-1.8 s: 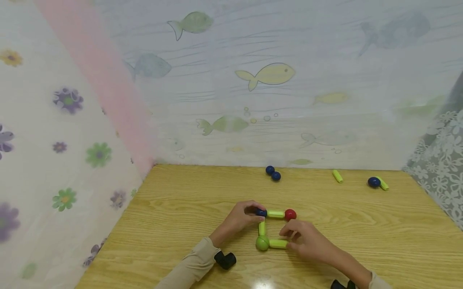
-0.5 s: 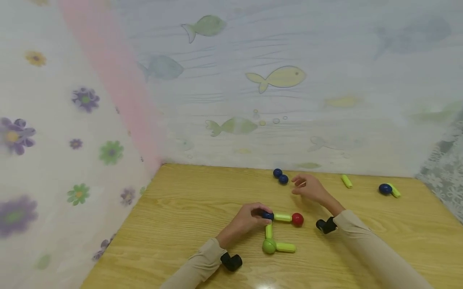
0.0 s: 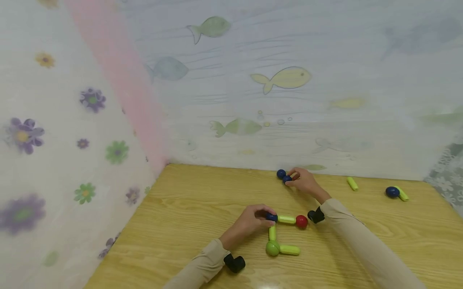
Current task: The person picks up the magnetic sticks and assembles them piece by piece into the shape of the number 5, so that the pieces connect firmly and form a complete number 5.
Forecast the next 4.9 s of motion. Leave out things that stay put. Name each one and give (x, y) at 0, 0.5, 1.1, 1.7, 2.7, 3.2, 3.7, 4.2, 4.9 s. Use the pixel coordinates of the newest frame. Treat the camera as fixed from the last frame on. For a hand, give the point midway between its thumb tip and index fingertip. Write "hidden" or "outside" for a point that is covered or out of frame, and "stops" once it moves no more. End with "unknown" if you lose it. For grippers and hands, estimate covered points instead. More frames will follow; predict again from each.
blue magnetic ball: (287, 180) (288, 181) (303, 193) (317, 211) (313, 246) (308, 251) stops
right hand: (284, 179) (285, 180) (300, 192) (313, 209) (308, 244) (296, 252) (291, 251) (292, 249) (315, 220)

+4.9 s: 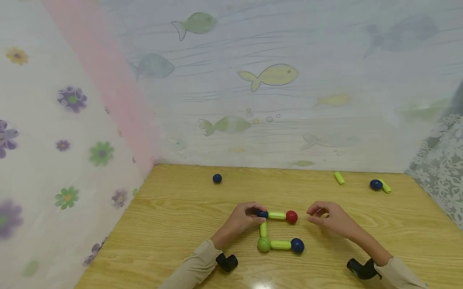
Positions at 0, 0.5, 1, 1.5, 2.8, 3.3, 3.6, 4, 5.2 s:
lime green magnetic stick: (339, 177) (339, 177) (339, 177) (336, 179) (322, 252) (310, 266) (303, 263) stops
right hand: (305, 215) (323, 198) (337, 177) (334, 179) (317, 251) (306, 263) (300, 260) (299, 258) (256, 209)

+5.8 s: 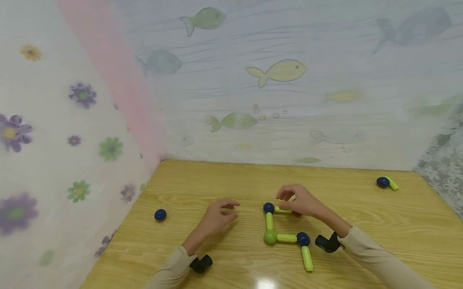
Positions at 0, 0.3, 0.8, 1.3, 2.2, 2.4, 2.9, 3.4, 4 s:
magnetic stick-and-ball assembly: (287, 238) (287, 238) (288, 233) (287, 226) (285, 211) (284, 208) (281, 203) stops
blue magnetic ball: (303, 239) (303, 239) (305, 235) (304, 228) (300, 213) (298, 209) (295, 205) stops
blue magnetic ball: (160, 215) (160, 215) (162, 214) (167, 214) (224, 226) (240, 229) (269, 230) (293, 232) (297, 231)
lime green magnetic stick: (307, 258) (307, 258) (308, 253) (305, 246) (301, 229) (300, 224) (297, 220) stops
left hand: (237, 209) (203, 206) (164, 208) (170, 213) (226, 225) (242, 228) (271, 229) (295, 233) (299, 232)
right hand: (276, 203) (290, 207) (292, 205) (292, 199) (292, 189) (290, 186) (288, 182) (288, 181) (293, 192)

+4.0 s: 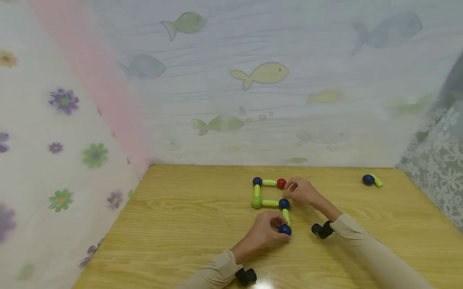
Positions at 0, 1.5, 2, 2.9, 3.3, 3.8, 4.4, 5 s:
lime green magnetic stick: (378, 181) (378, 181) (379, 180) (380, 179) (376, 181) (358, 189) (333, 199) (297, 213)
left hand: (288, 231) (259, 202) (255, 194) (257, 192) (260, 187) stops
right hand: (281, 192) (308, 191) (346, 179) (376, 183) (378, 185) unknown

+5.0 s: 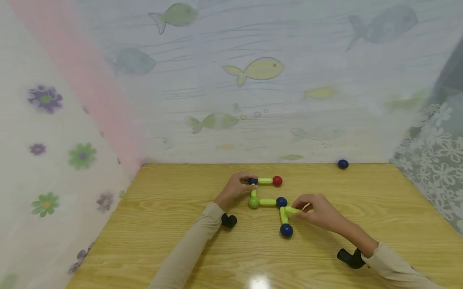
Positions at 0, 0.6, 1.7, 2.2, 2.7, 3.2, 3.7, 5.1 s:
lime green magnetic stick: (293, 211) (269, 227) (270, 231) stops
blue magnetic ball: (343, 165) (343, 165) (343, 165) (343, 165) (343, 165) (343, 165) (342, 165) (307, 192)
right hand: (290, 212) (266, 228) (267, 233) (271, 224) (305, 192) (327, 172) (335, 166) (302, 191)

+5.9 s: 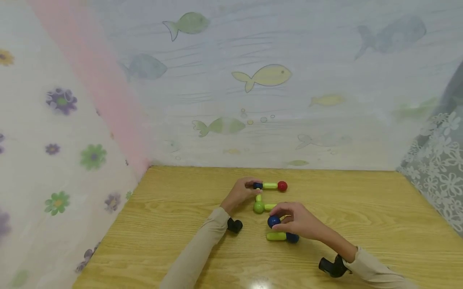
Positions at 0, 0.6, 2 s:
blue magnetic ball: (274, 222) (258, 237) (262, 234)
right hand: (269, 221) (251, 239) (260, 234)

